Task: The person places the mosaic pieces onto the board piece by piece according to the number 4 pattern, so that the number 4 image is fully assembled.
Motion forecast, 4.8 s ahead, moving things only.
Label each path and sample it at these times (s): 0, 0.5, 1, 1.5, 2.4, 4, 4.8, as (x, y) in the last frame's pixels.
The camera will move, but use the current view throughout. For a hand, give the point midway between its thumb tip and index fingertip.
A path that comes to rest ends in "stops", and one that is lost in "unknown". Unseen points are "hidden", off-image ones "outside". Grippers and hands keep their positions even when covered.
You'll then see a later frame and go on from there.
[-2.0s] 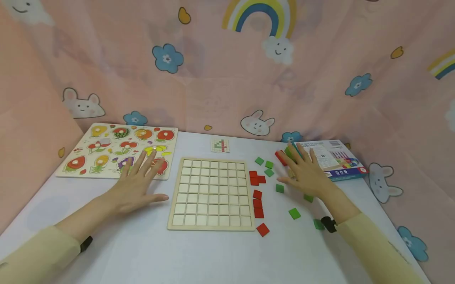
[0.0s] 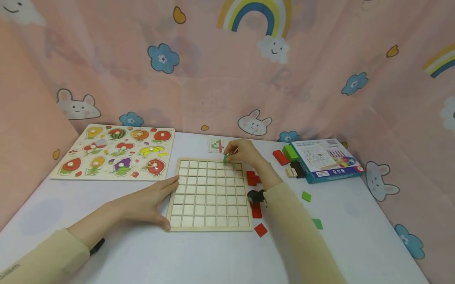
green square mosaic tile: (226, 159) (220, 165) stops
green square mosaic tile: (267, 172) (267, 172) (267, 172) (267, 172) (266, 172) (211, 172) (211, 172)
right hand: (227, 158) (219, 162) (220, 163) (258, 157) (267, 173) (211, 170) (248, 157)

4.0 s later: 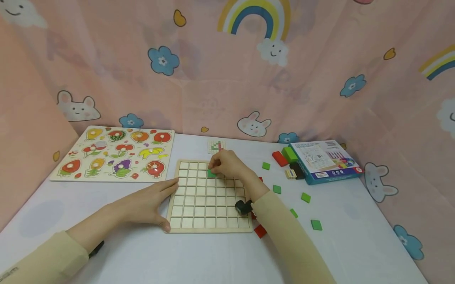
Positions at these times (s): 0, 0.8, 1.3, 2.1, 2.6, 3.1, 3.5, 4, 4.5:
bright green square mosaic tile: (266, 166) (266, 166) (266, 166) (260, 163) (222, 168) (203, 178) (202, 181) stops
right hand: (211, 171) (247, 158) (263, 166) (260, 162) (223, 167) (202, 177) (201, 180) (219, 173) (278, 182)

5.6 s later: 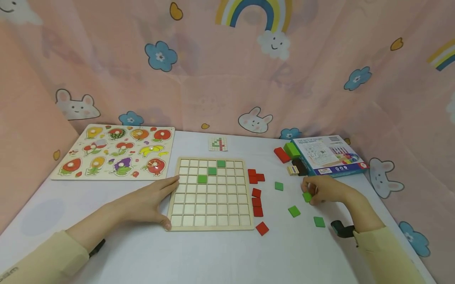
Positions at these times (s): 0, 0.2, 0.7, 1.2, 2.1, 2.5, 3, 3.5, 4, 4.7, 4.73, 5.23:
bright green square mosaic tile: (307, 197) (306, 200) (259, 180) (211, 179) (191, 188) stops
green square mosaic tile: (279, 186) (279, 186) (279, 186) (279, 186) (279, 186) (279, 186) (279, 186) (279, 186) (279, 188) (262, 178) (259, 177) (216, 179)
right hand: (308, 199) (305, 198) (260, 179) (212, 177) (190, 186) (193, 185) (243, 175) (279, 184) (279, 189) (262, 178) (260, 178) (218, 178)

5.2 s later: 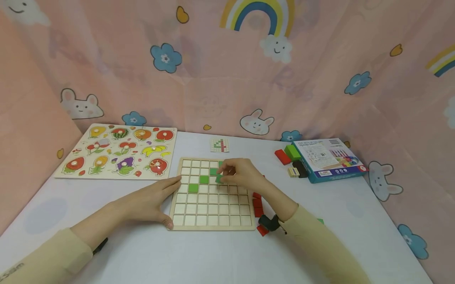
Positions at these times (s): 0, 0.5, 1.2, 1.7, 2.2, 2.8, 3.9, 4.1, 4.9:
green square mosaic tile: (218, 179) (194, 189) (192, 198) stops
bright green square mosaic tile: (295, 212) (295, 212) (295, 212) (295, 212) (295, 212) (295, 212) (251, 191) (237, 191) (203, 196)
right hand: (220, 178) (195, 188) (193, 196) (207, 189) (274, 196) (295, 212) (251, 190) (237, 191) (204, 194)

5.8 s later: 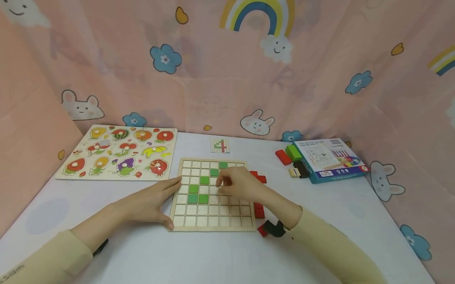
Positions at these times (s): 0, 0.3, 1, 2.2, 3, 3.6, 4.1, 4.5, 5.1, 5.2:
green square mosaic tile: (321, 224) (321, 224) (321, 224) (292, 207) (225, 190) (213, 199) stops
right hand: (219, 190) (253, 190) (317, 217) (295, 206) (226, 188) (214, 196) (215, 195) (242, 170) (254, 173) (254, 174)

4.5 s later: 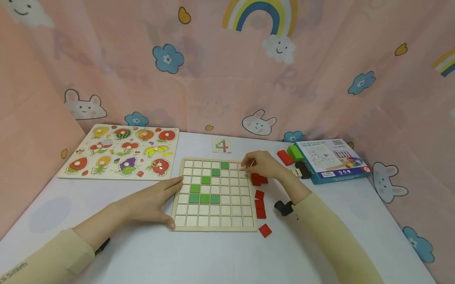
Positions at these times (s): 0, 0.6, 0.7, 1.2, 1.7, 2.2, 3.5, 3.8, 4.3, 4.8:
red square mosaic tile: (255, 175) (254, 174) (254, 174) (255, 173) (242, 165) (226, 172) stops
red square mosaic tile: (256, 181) (256, 181) (256, 181) (256, 181) (256, 181) (256, 181) (256, 181) (255, 181) (255, 177) (235, 177)
right hand: (244, 170) (255, 173) (255, 174) (254, 174) (241, 164) (226, 169) (256, 181) (256, 182) (254, 176) (235, 173)

